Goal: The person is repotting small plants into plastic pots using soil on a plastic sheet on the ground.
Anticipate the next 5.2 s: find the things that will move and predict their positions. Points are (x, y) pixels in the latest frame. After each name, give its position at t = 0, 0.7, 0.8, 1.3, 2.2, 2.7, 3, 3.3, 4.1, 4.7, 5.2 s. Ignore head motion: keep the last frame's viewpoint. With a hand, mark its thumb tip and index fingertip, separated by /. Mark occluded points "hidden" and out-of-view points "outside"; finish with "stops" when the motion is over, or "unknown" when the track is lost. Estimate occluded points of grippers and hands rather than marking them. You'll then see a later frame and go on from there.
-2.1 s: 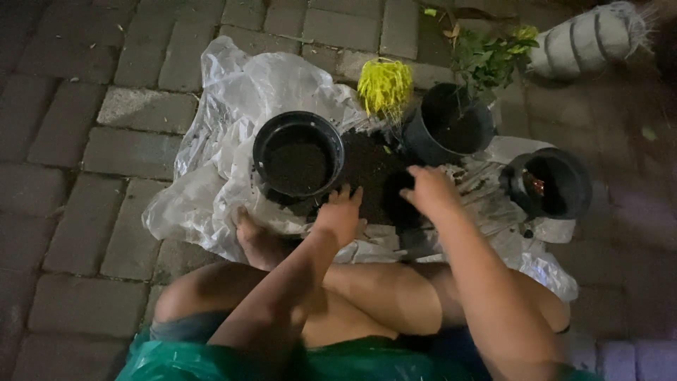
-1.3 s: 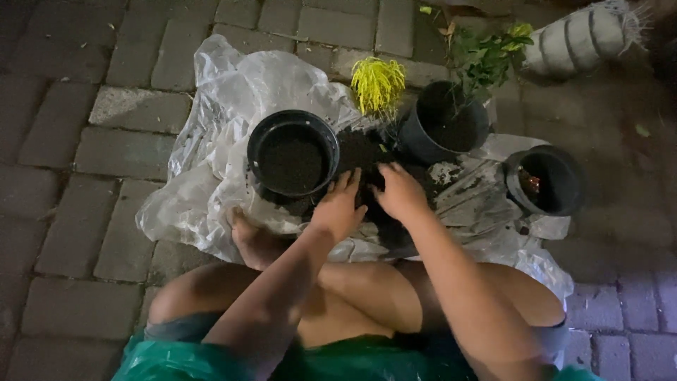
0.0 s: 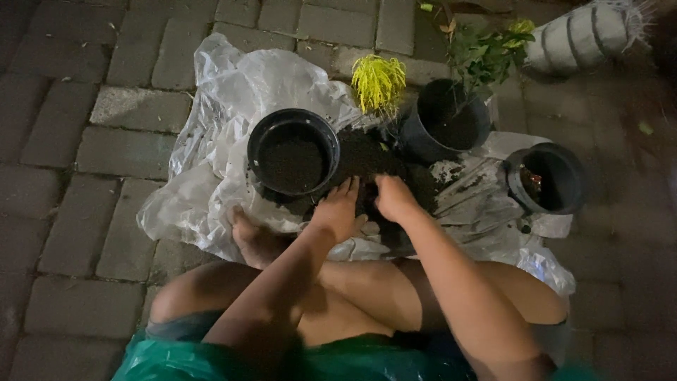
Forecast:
left hand: (362, 215)/(354, 179) (357, 214)/(346, 176) (355, 212)/(345, 173) (357, 214)/(345, 174) (362, 209)/(354, 170) (362, 205)/(358, 179) (379, 186)/(371, 152) (346, 168)/(348, 130) (352, 224)/(348, 189) (349, 202)/(349, 188) (356, 174)/(364, 160)
right hand: (380, 195)/(377, 189) (351, 203)/(357, 176) (344, 178)/(357, 170) (364, 177)/(370, 162) (381, 189)/(378, 170) (379, 195)/(372, 188) (380, 168)/(376, 150) (359, 150)/(354, 128) (370, 203)/(370, 193) (373, 198)/(365, 196) (389, 179)/(387, 165)

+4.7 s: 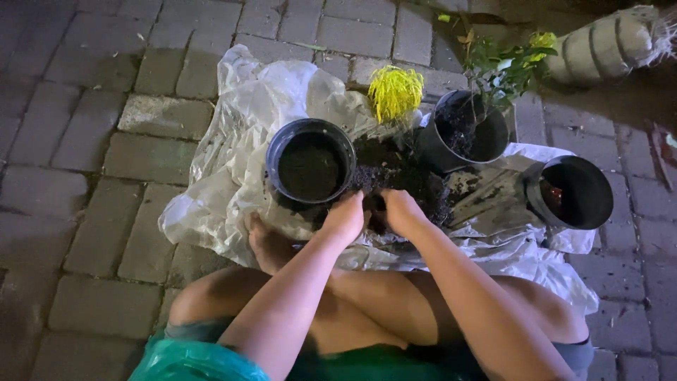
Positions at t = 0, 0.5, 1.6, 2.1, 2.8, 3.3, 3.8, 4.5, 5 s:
left hand: (360, 212)/(361, 198) (369, 185)/(377, 172) (349, 221)/(351, 214) (354, 215)/(356, 222) (345, 167)/(361, 151) (354, 195)/(349, 165) (371, 210)/(375, 193) (380, 238)/(367, 213) (368, 229)/(355, 204)
right hand: (385, 209)/(377, 206) (401, 191)/(399, 176) (377, 222)/(370, 207) (388, 223)/(383, 222) (372, 183)/(362, 153) (341, 221)/(355, 187) (367, 213)/(374, 208) (369, 178)/(368, 157) (371, 203)/(372, 206)

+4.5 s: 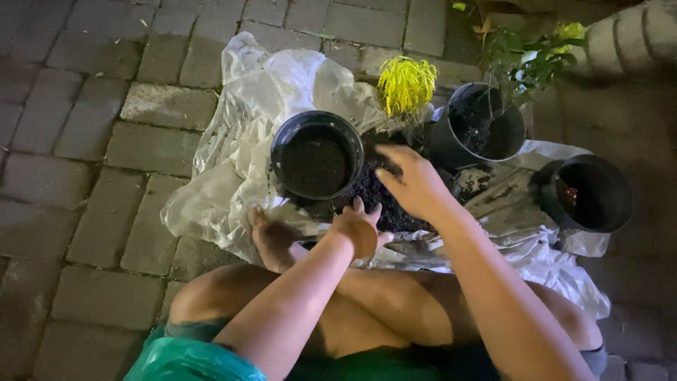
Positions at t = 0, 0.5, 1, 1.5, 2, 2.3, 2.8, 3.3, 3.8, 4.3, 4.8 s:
left hand: (389, 234)/(376, 208) (376, 224)/(364, 198) (365, 221)/(360, 216) (381, 205)/(375, 187) (380, 235)/(372, 205) (372, 231)/(370, 206) (376, 233)/(371, 206) (380, 240)/(372, 205) (366, 209)/(365, 206) (360, 205)/(363, 203) (384, 188)/(380, 168)
right hand: (380, 173)/(380, 150) (380, 197)/(382, 200) (385, 204)/(385, 209) (391, 194)/(396, 186) (369, 176)/(364, 140) (375, 198)/(364, 169) (391, 157)/(397, 153) (337, 145)/(328, 124) (394, 220)/(409, 196) (393, 212)/(388, 204) (403, 183)/(402, 170)

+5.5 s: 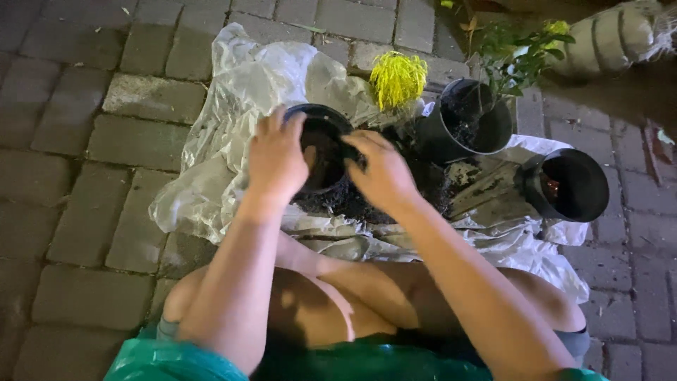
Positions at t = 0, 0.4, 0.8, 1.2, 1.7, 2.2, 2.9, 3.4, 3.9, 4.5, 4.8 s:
black plastic pot with soil: (319, 149) (315, 149) (335, 140) (351, 159) (371, 158) (366, 162) (367, 163) (354, 136) (338, 110) (359, 146) (370, 162)
yellow-leaved plant: (399, 84) (399, 84) (379, 93) (387, 42) (553, 76) (405, 79) (351, 94) (311, 70) (270, 53) (331, 83) (352, 86)
left hand: (311, 149)/(301, 117) (274, 142)/(272, 131) (291, 141)/(288, 125) (312, 155)/(309, 140) (342, 153)/(328, 145) (344, 158)/(329, 145) (331, 162)/(323, 152) (308, 149)/(303, 150) (298, 139)/(287, 132) (318, 159)/(303, 147) (327, 169)/(316, 152)
right hand: (351, 167)/(343, 140) (425, 183)/(440, 174) (416, 188)/(435, 172) (425, 170)/(442, 148) (388, 159)/(406, 132) (375, 170)/(381, 154) (426, 167)/(429, 159) (437, 204)/(431, 181) (335, 205)/(335, 170) (365, 213)/(373, 208) (393, 195)/(392, 195)

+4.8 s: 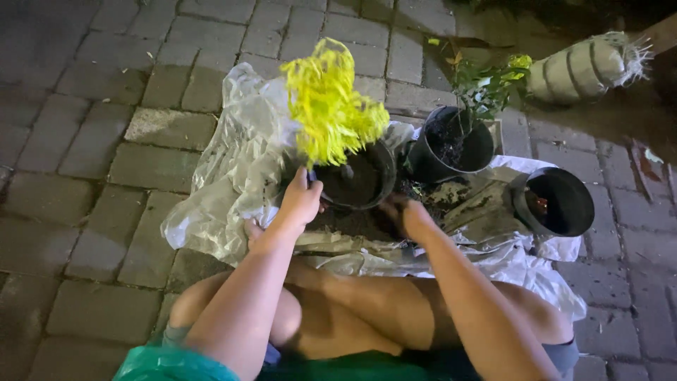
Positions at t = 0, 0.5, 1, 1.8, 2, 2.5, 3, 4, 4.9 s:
black plastic pot with soil: (354, 176) (363, 190) (365, 181) stops
yellow-leaved plant: (333, 109) (364, 127) (370, 119) stops
left hand: (319, 184)/(309, 170) (327, 189)/(321, 179) (366, 185)/(350, 174) (355, 206)/(350, 178) (352, 207)/(343, 186) (366, 199)/(346, 172) (364, 196)/(340, 165) (361, 200)/(356, 179) (349, 209)/(355, 175)
right hand: (382, 207)/(382, 208) (378, 182)/(383, 175) (381, 198)/(373, 180) (371, 201)/(373, 189) (379, 184)/(389, 179) (370, 220)/(384, 196) (386, 231)/(389, 220) (381, 190)/(383, 191) (369, 200)/(373, 187)

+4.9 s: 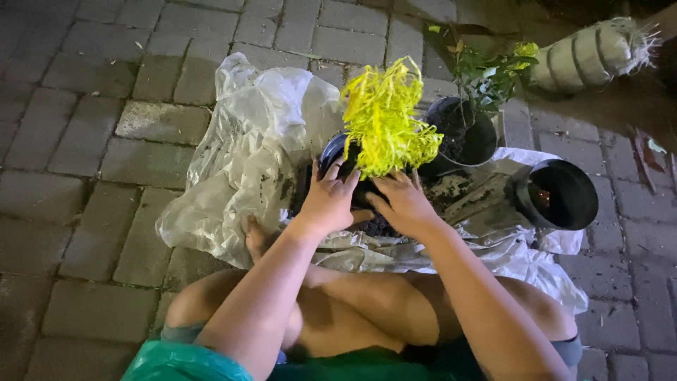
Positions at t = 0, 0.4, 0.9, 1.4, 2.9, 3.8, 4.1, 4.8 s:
black plastic pot with soil: (365, 178) (365, 178) (360, 174) (341, 131) (358, 177) stops
yellow-leaved plant: (387, 123) (387, 123) (382, 120) (300, 73) (367, 114) stops
left hand: (351, 206)/(357, 170) (343, 198)/(352, 161) (334, 173)/(311, 181) (297, 147)/(305, 150) (333, 181)/(324, 135) (367, 196)/(332, 208) (340, 183)/(337, 174) (345, 188)/(336, 168)
right hand: (371, 197)/(375, 183) (414, 195)/(422, 185) (373, 229)/(392, 225) (345, 217)/(341, 197) (372, 176)/(384, 176) (374, 185)/(373, 175) (418, 190)/(416, 183) (387, 225)/(393, 221)

